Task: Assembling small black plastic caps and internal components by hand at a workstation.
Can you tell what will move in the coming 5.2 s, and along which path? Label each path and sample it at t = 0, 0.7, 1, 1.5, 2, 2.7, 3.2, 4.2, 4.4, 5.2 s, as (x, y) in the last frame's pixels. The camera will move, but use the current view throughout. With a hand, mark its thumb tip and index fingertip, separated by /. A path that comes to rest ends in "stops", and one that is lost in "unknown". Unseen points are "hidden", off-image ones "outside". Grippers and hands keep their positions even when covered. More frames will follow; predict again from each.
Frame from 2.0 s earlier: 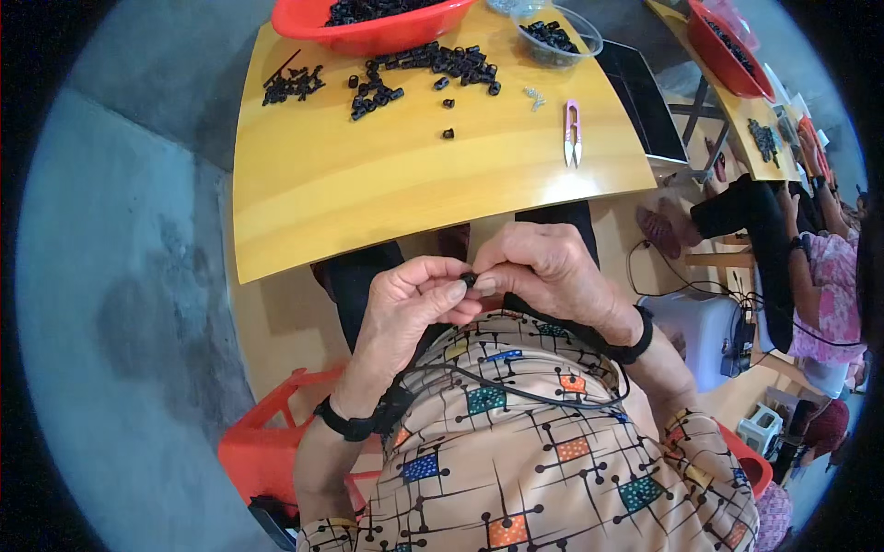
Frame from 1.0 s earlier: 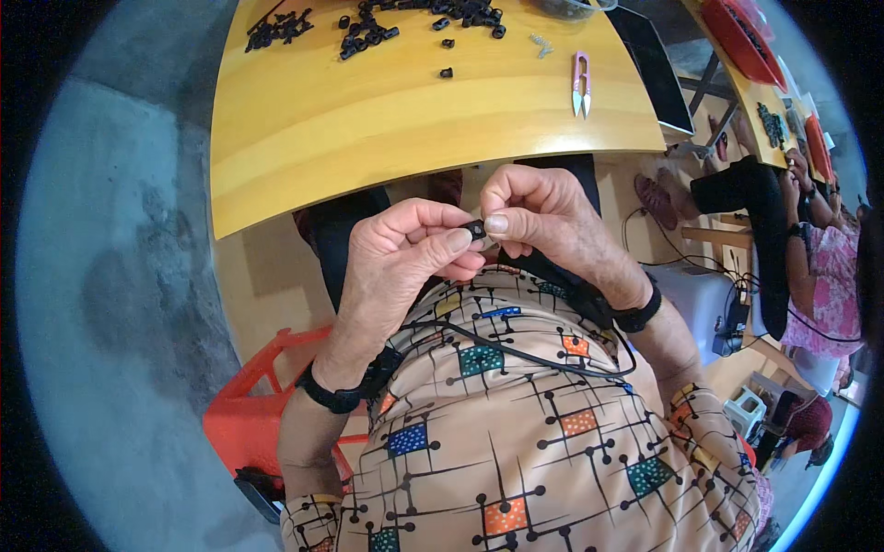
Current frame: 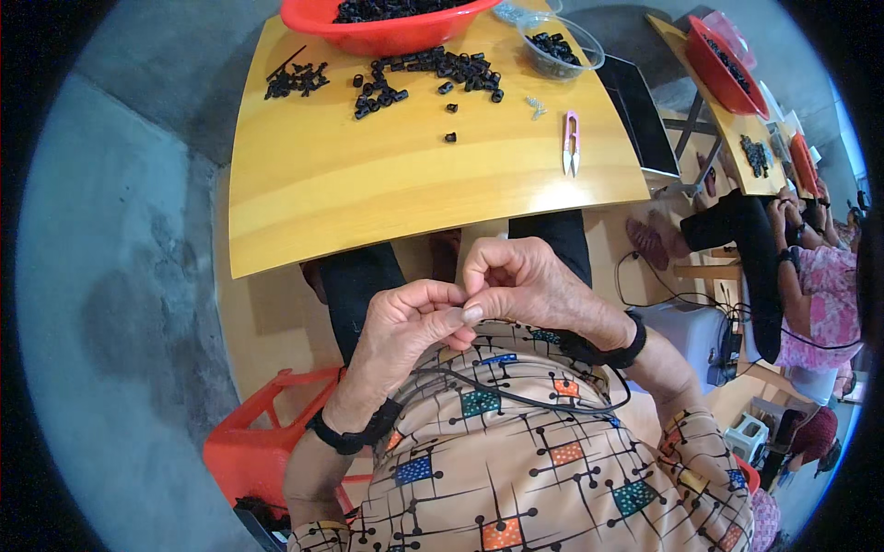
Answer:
black plastic cap: (447, 288) (407, 279) (426, 289) (478, 331) (473, 353) (488, 428) (491, 439) hidden hidden hidden
small black plastic insert: (450, 138) (455, 192) (457, 223) (492, 331) (482, 356) (491, 428) hidden hidden hidden hidden
left hand: (463, 310)/(469, 301) (394, 283)/(407, 271) (413, 291)/(424, 277) (474, 335)/(480, 322) (471, 361)/(472, 348) (486, 440)/(476, 425) (493, 447)/(484, 438) (481, 419)/(488, 411) (481, 420)/(487, 415) (496, 450)/(492, 434)
right hand: (469, 318)/(481, 301) (454, 137)/(458, 128) (466, 220)/(467, 212) (502, 342)/(504, 318) (495, 376)/(498, 347) (501, 442)/(511, 422) (503, 454)/(511, 427) (499, 435)/(502, 417) (496, 438)/(497, 419) (506, 442)/(508, 426)

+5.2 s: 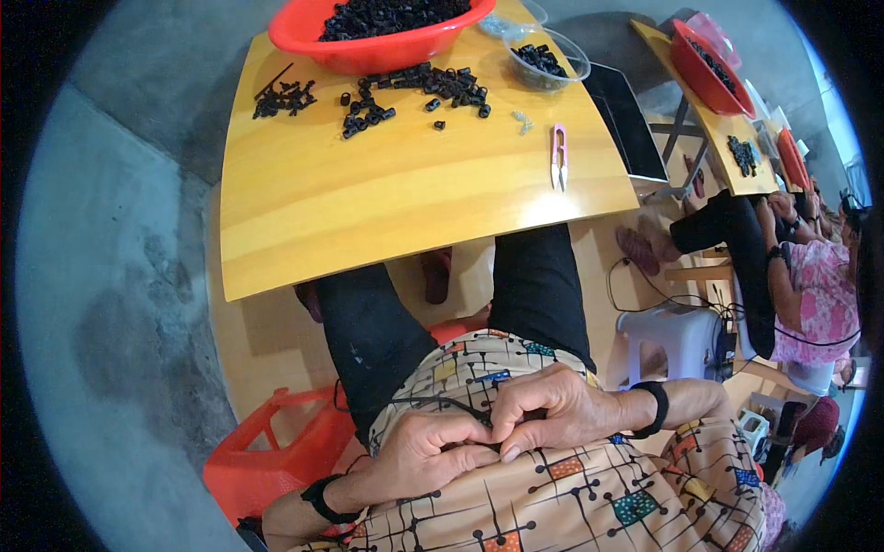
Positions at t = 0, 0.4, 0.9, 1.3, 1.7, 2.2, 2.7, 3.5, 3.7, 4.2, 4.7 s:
black plastic cap: hidden (479, 418) (482, 421) (482, 424) (489, 439) (487, 432) (480, 431) (486, 441) (484, 436) (488, 416) (486, 418)
small black plastic insert: hidden (497, 420) (495, 420) (492, 425) (497, 439) (496, 433) (489, 431) (493, 441) (490, 435) (500, 412) (495, 412)
left hand: (494, 461)/(490, 445) (479, 423)/(485, 414) (483, 429)/(486, 416) (488, 433)/(482, 422) (497, 447)/(484, 440) (490, 441)/(484, 435) (478, 440)/(480, 428) (484, 449)/(482, 441) (483, 444)/(482, 437) (479, 418)/(488, 415) (482, 423)/(486, 418)
right hand: (503, 453)/(505, 437) (506, 422)/(504, 411) (505, 433)/(506, 411) (501, 438)/(501, 415) (506, 454)/(513, 432) (503, 448)/(509, 425) (498, 443)/(500, 423) (497, 459)/(505, 435) (496, 450)/(502, 426) (501, 409)/(502, 402) (495, 414)/(504, 400)

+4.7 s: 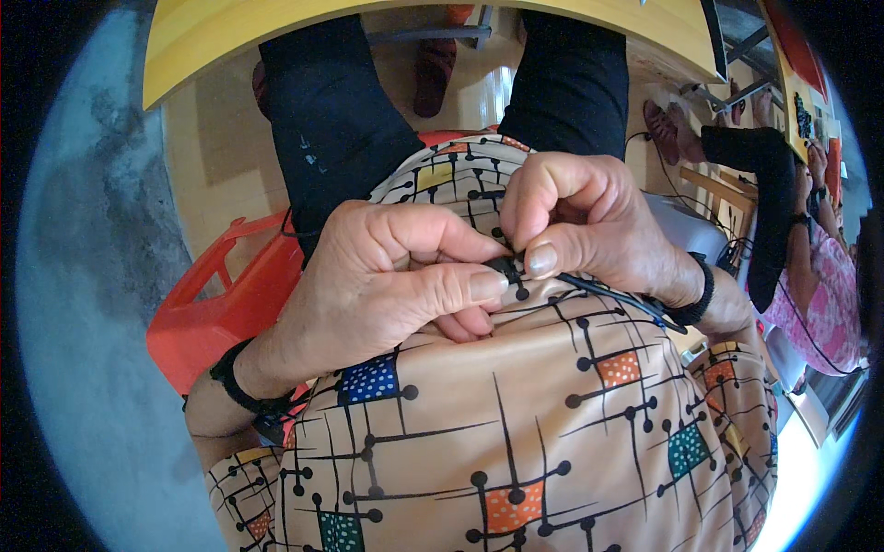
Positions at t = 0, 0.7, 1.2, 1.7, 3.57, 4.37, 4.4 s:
left hand: (496, 276)/(499, 268) (493, 276)/(495, 274) (486, 255)/(497, 253) (483, 259)/(495, 252) (487, 274)/(486, 266) (482, 265)/(489, 254) (481, 263)/(489, 253)
right hand: (523, 265)/(534, 245) (515, 299)/(525, 268) (540, 267)/(539, 244) (543, 271)/(530, 226) (517, 281)/(525, 245) (519, 275)/(521, 249) (518, 273)/(521, 248)

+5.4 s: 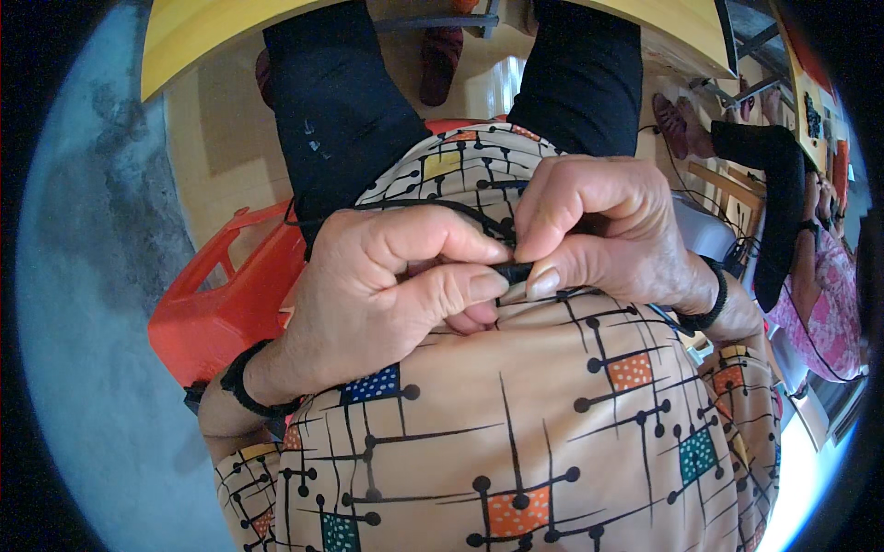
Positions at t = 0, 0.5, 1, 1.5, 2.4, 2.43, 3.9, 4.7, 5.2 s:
black plastic cap: (504, 273) (506, 303) (524, 262) (522, 284) (519, 278) (521, 281) (539, 270) (518, 294) (500, 262)
small black plastic insert: (521, 272) (518, 304) (539, 264) (544, 290) (542, 281) (541, 285) (551, 269) hidden hidden
left hand: (492, 276)/(495, 263) (506, 316)/(493, 296) (514, 272)/(519, 256) (520, 297)/(529, 280) (514, 289)/(514, 280) (517, 290)/(516, 282) (523, 265)/(529, 265) (511, 300)/(518, 298) (500, 273)/(507, 267)
right hand: (530, 299)/(534, 258) (526, 339)/(542, 294) (540, 292)/(548, 247) (548, 309)/(555, 273) (550, 305)/(552, 268) (551, 308)/(553, 271) (591, 282)/(550, 234) (551, 319)/(565, 299) (539, 293)/(539, 264)

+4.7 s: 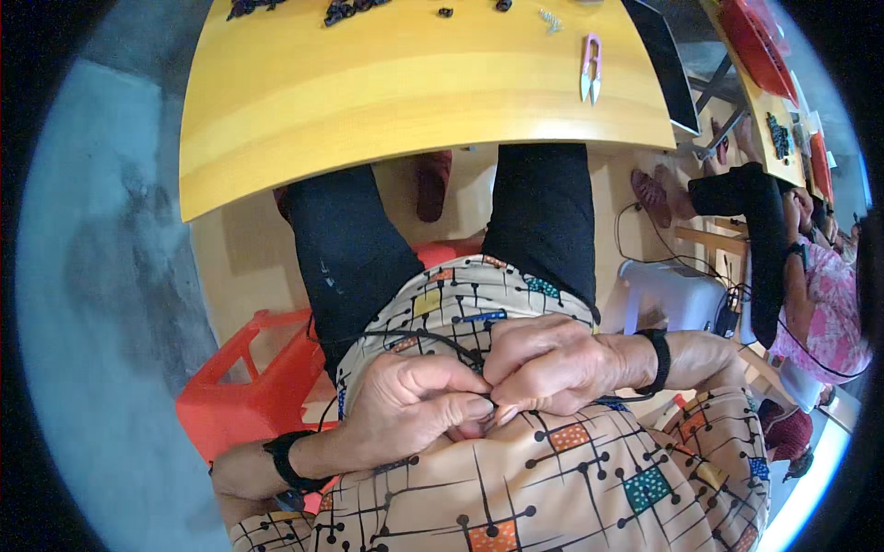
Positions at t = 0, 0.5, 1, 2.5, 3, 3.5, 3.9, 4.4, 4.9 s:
black plastic cap: (486, 399) (471, 377) (469, 356) hidden hidden hidden hidden hidden hidden
black plastic cap: hidden outside outside hidden (399, 49) (400, 51) (397, 52) (398, 51) (403, 47)
left hand: (481, 404)/(487, 402) (470, 385)/(479, 379) (468, 363)/(474, 365) (434, 14)/(433, 5) (402, 58)/(401, 53) (398, 63)/(397, 54) (397, 61)/(396, 53) (398, 60)/(399, 50) (403, 57)/(403, 45)
right hand: (508, 416)/(517, 402) (496, 399)/(496, 378) (484, 377)/(489, 346) (486, 94)/(483, 82) (588, 42)/(588, 32) (572, 35)/(573, 35) (575, 39)/(581, 38) (576, 44)/(578, 40) (564, 43)/(572, 43)

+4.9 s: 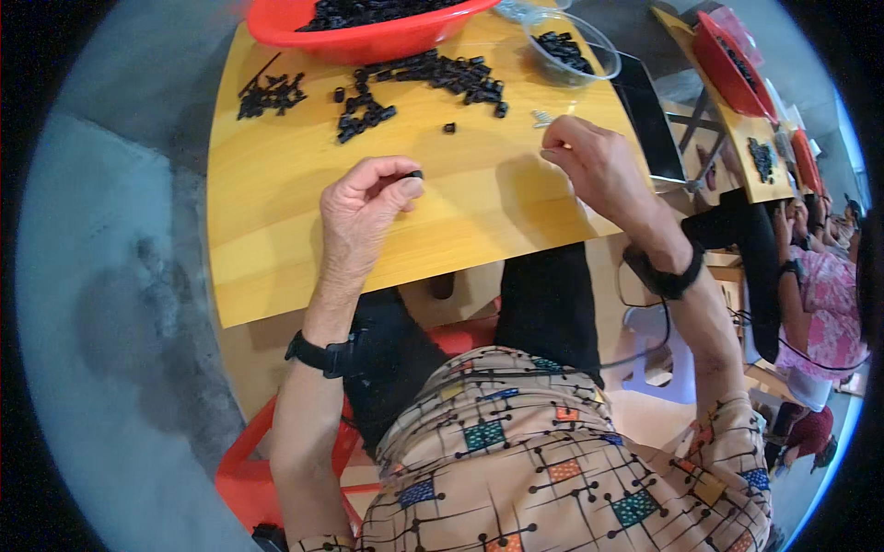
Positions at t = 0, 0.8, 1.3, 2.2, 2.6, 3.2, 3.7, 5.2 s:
black plastic cap: (414, 175) (433, 274) (454, 304) (462, 319) (463, 337) (407, 347) (360, 331) (423, 352)
small black plastic insert: (449, 128) (449, 128) (449, 128) (449, 128) (449, 128) (449, 128) (449, 131) (455, 336)
small metal spring: hidden (477, 258) (469, 297) (468, 308) (451, 318) (425, 334) (390, 316) hidden
left hand: (414, 182)/(413, 169) (423, 262)/(440, 248) (437, 286)/(452, 269) (452, 309)/(458, 284) (453, 327)/(458, 314) (409, 341)/(424, 319) (369, 323)/(384, 300) (434, 344)/(443, 322)
right hand: (552, 147)/(558, 146) (486, 265)/(486, 249) (477, 304)/(478, 281) (474, 314)/(477, 286) (468, 333)/(468, 304) (441, 197)/(450, 185) (457, 133)/(464, 124) (460, 337)/(458, 324)

